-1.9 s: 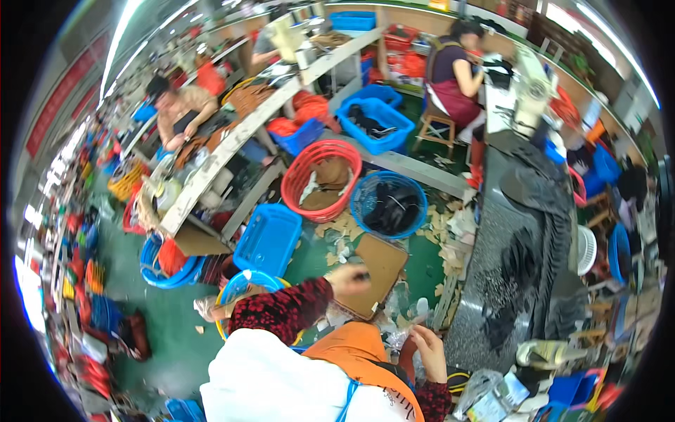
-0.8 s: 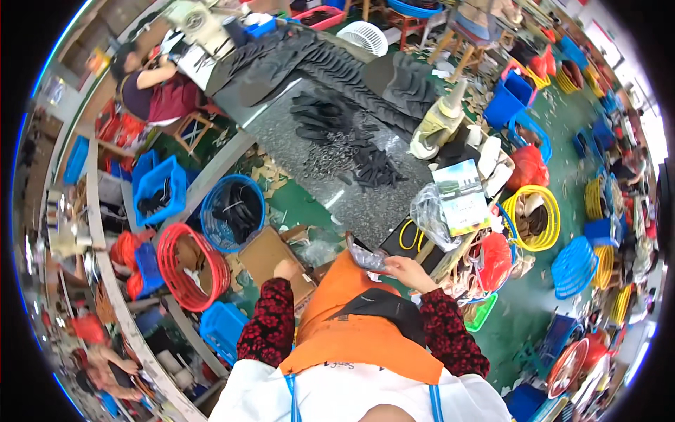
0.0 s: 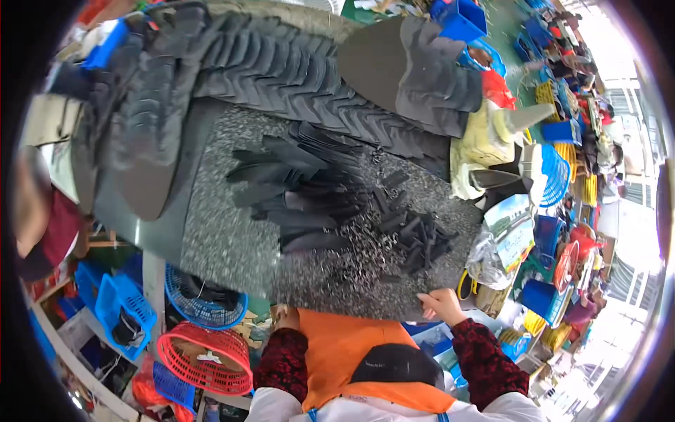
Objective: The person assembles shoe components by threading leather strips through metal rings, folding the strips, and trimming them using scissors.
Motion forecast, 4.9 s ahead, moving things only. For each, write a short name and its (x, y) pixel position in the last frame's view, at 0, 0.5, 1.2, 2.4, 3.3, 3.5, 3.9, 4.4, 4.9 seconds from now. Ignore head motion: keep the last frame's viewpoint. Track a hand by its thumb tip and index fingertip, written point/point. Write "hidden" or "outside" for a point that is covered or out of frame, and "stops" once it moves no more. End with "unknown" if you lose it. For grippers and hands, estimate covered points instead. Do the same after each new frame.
blue plastic bin: (435, 340) (435, 340) (414, 341) (386, 322) (388, 346) stops
small bunch of long black leather strips: hidden hidden hidden (312, 207) (310, 218) (295, 233) (292, 268) (299, 303) (299, 303)
short black leather strip: (390, 279) (390, 279) (390, 279) (390, 279) hidden hidden hidden (390, 280) (390, 300)
left hand: (295, 313)/(294, 310) (283, 285)/(282, 283) (245, 241)/(243, 237) (239, 293)/(239, 287) (287, 232)/(297, 223) (270, 249)/(290, 235) (278, 270)/(288, 257) (299, 297)/(309, 291) (363, 300)/(377, 287)
right hand: (420, 295)/(425, 309) (420, 303)/(428, 318) (429, 335)/(423, 338) (367, 287)/(372, 285) (352, 264)/(349, 256) (354, 262)/(357, 257) (375, 282)/(377, 278) (391, 285)/(398, 279) (386, 302)/(395, 297)

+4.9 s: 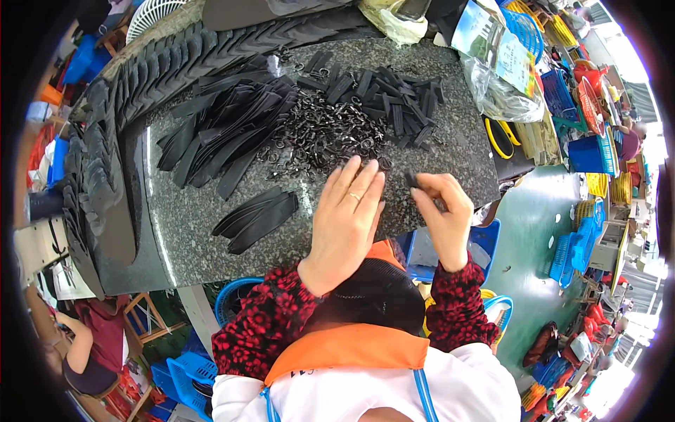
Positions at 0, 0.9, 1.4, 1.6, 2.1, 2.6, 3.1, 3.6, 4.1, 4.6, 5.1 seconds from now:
metal ring buckle: hidden hidden hidden hidden (312, 196) (322, 224) (323, 253) (321, 248) (319, 243) (320, 242) (329, 251)
short black leather strip: hidden (386, 202) (389, 199) (390, 194) (395, 204) (335, 224) (338, 252) (336, 268) (325, 249) (323, 248) (333, 253)
short black leather strip: (411, 180) (385, 203) (423, 183) (416, 185) (409, 173) stops
left hand: (381, 205)/(383, 174) (386, 211)/(383, 203) (388, 205)/(381, 187) (293, 175)/(292, 165) (295, 197)/(302, 186) (325, 234)/(341, 202) (324, 258)/(326, 249) (326, 257)/(333, 241) (322, 252)/(332, 250) (318, 253)/(323, 243) (332, 260)/(331, 247)
right hand: (414, 193)/(419, 178) (395, 213)/(390, 202) (420, 184)/(418, 177) (413, 188)/(412, 179) (378, 200)/(377, 193) (351, 245)/(343, 237) (349, 251)/(340, 246) (339, 270)/(325, 259) (341, 257)/(335, 251) (340, 257)/(334, 249) (338, 260)/(331, 239)

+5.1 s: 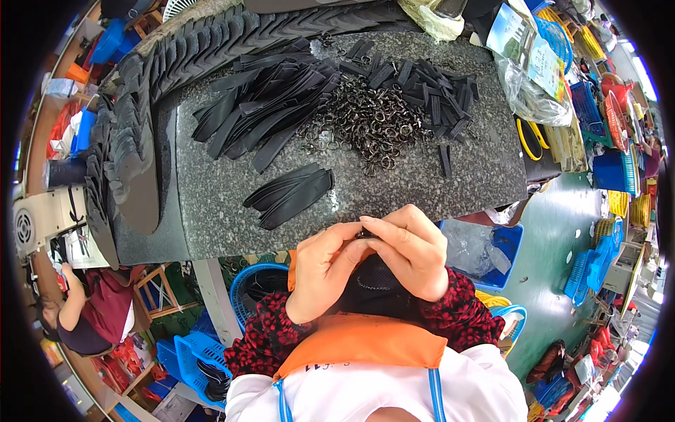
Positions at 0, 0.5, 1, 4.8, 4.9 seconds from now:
long black leather strip: hidden hidden (289, 193) (377, 254) (370, 243)
left hand: (362, 241)/(363, 228) (361, 242)/(367, 233) (304, 202)/(299, 184) (335, 243)/(354, 236) (346, 241)/(367, 233)
right hand: (369, 241)/(367, 216) (373, 239)/(374, 228) (394, 225)/(396, 217) (390, 257)/(391, 223) (382, 251)/(385, 241)

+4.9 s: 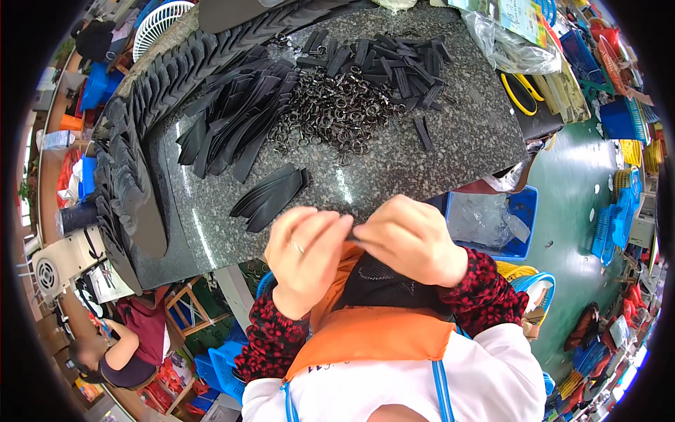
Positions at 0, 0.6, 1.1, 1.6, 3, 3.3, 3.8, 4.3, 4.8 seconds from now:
long black leather strip: (351, 234) (370, 197) (352, 197) (343, 197) (336, 188) stops
metal ring buckle: hidden (365, 201) (351, 205) (324, 192) (333, 192) (333, 193) (341, 187) (340, 194) (340, 202)
short black leather strip: hidden hidden hidden hidden (420, 123) (410, 149) (354, 215) (344, 199) (345, 222)
short black leather strip: (423, 134) (423, 134) (423, 134) (423, 136) (421, 126) (409, 146) (400, 152) stops
left hand: (327, 235)/(344, 225) (349, 207)/(367, 209) (333, 204)/(335, 200) (324, 195)/(324, 191) (337, 204)/(332, 195) (337, 202)/(332, 192) (338, 205)/(331, 193) (340, 212)/(335, 201) (336, 214)/(334, 202)
right hand: (368, 240)/(365, 230) (382, 215)/(390, 207) (376, 218)/(384, 218) (429, 133)/(436, 133) (421, 125)/(424, 125) (409, 137)/(411, 140) (345, 210)/(352, 211) (348, 195)/(338, 175) (366, 237)/(355, 227)

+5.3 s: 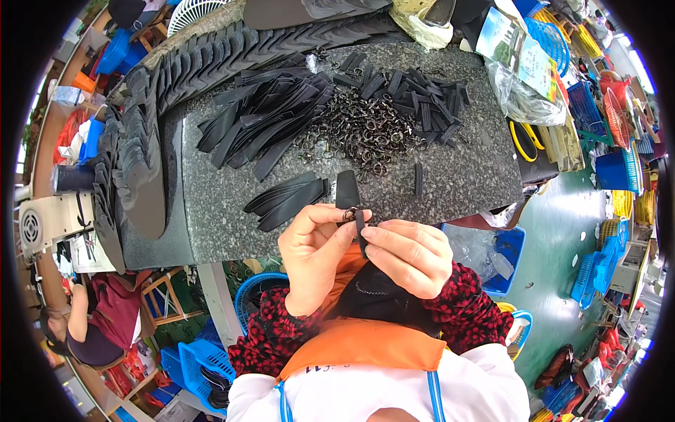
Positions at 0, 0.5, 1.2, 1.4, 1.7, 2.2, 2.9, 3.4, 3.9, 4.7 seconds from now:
yellow-handled scissors: (525, 137) (525, 137) (525, 137) (525, 137) (525, 137) (525, 137) (525, 137) (525, 137) (531, 144) (424, 215)
long black leather strip: (349, 200) (367, 210) (369, 214) (372, 219) (372, 217) (357, 241) (359, 231) (382, 234) (350, 227) (378, 254)
metal ring buckle: (351, 213) (367, 230) (370, 231) (371, 233) (371, 233) (371, 232) (371, 230) hidden hidden hidden
short black leather strip: (361, 232) (375, 233) (377, 228) (373, 232) (368, 238) (358, 247) (376, 219) hidden hidden hidden
left hand: (352, 226)/(347, 217) (363, 242)/(362, 224) (354, 233)/(361, 217) (352, 234)/(361, 214) (363, 237)/(369, 219) (360, 233)/(358, 223) (364, 237)/(372, 223) (371, 243)/(374, 236) (354, 224)/(361, 221) (389, 259)/(393, 261)
right hand: (378, 254)/(375, 245) (381, 239)/(383, 225) (380, 230)/(384, 221) (386, 228)/(389, 219) (381, 231)/(388, 222) (362, 250)/(365, 248) (382, 215)/(382, 205) (408, 205)/(422, 184) (537, 152)/(537, 128) (395, 252)/(399, 217)

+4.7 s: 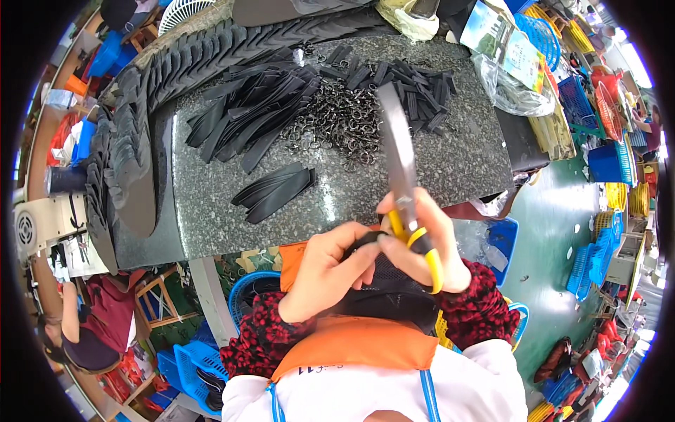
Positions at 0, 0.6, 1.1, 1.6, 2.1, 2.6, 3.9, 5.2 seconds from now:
yellow-handled scissors: (406, 195) (406, 262) (409, 257) (410, 256) (409, 259) (487, 171) (421, 129) (421, 129)
long black leather strip: (364, 243) (314, 228) (317, 226) (315, 226) (312, 226) (246, 206) (244, 227) hidden
left hand: (376, 247)/(380, 249) (328, 225)/(333, 230) (328, 224)/(334, 227) (330, 222)/(338, 219) (326, 221)/(336, 221) (252, 217)/(252, 201) (250, 236)/(234, 209) (265, 258)/(261, 238)
right hand: (382, 240)/(384, 203) (410, 296)/(399, 265) (406, 291)/(404, 254) (418, 293)/(403, 257) (413, 295)/(403, 258) (484, 184)/(495, 156) (355, 175)/(333, 166) (320, 217)/(303, 215)

